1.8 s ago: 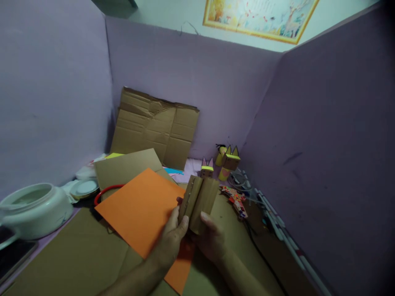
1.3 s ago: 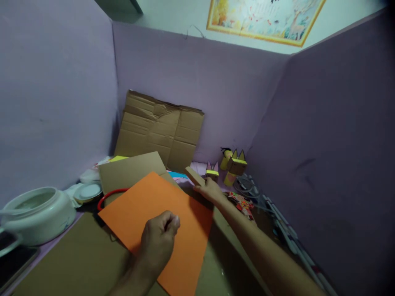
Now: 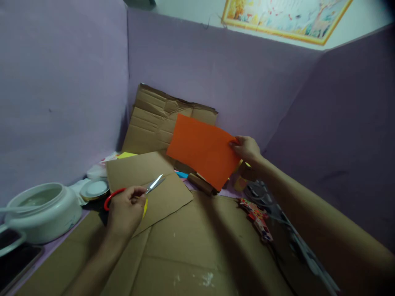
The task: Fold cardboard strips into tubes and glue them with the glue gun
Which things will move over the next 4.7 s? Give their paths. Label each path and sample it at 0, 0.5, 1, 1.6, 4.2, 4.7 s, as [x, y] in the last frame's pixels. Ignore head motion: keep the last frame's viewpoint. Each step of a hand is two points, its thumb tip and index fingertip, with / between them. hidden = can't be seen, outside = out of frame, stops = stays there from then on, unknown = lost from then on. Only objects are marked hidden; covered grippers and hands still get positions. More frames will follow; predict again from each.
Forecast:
red and yellow handled scissors: [141, 196] [141, 196] [141, 196] [141, 196] [114, 178] [151, 203]
plain creased cardboard sheet: [150, 187] [150, 187] [150, 187] [150, 187] [204, 249] [199, 287]
left hand: [146, 195]/[146, 193] [155, 203]/[156, 202] [159, 207]/[161, 208] [218, 264]/[205, 274] [114, 185]/[111, 168] [151, 208]/[147, 194]

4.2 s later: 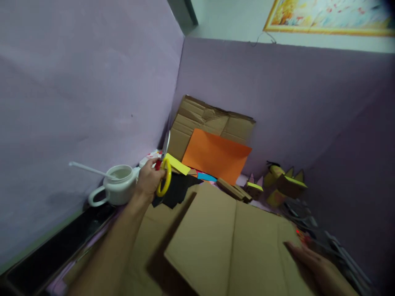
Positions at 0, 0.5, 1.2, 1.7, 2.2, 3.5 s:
red and yellow handled scissors: [164, 167] [184, 194] [178, 185] [176, 183] [178, 186] [198, 206]
plain creased cardboard sheet: [235, 247] [226, 280] [228, 284] [230, 281] [230, 278] [222, 277]
left hand: [166, 172]/[162, 159] [187, 198]/[183, 186] [189, 187]/[182, 182] [190, 182]/[184, 177] [193, 184]/[188, 182] [218, 208]/[214, 200]
right hand: [281, 240]/[277, 243] [278, 261]/[277, 250] [286, 259]/[280, 261] [279, 271]/[276, 259] [283, 273]/[274, 261] [279, 289]/[260, 264]

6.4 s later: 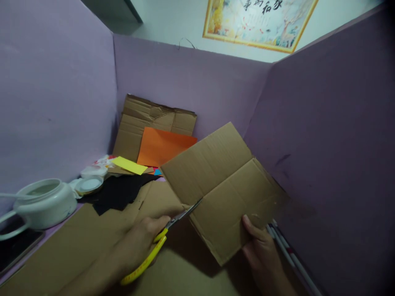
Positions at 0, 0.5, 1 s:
left hand: [166, 238]/[174, 240] [162, 240]/[164, 240] [164, 240]/[165, 244]

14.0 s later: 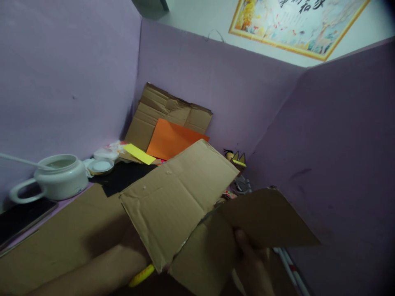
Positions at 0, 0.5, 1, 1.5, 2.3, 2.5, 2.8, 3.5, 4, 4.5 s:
red and yellow handled scissors: hidden hidden hidden [166, 248] [156, 245] [156, 245] [156, 245] [156, 245] [162, 239] [150, 187]
plain creased cardboard sheet: [207, 218] [205, 220] [230, 231] [217, 238] [211, 230] [211, 230] [210, 226] [206, 233] [208, 244] [200, 253]
taped cardboard piece marked J01: hidden hidden [176, 197] [176, 197] [163, 195] [160, 194] [156, 158] [152, 146] stops
right hand: [236, 227]/[244, 214] [237, 224]/[241, 215] [231, 224]/[234, 217] [226, 221]/[218, 216] [219, 220]/[214, 212] [219, 221]/[214, 210] [216, 221]/[209, 217] [215, 225]/[207, 219] [218, 224]/[213, 217] [209, 229]/[205, 221]

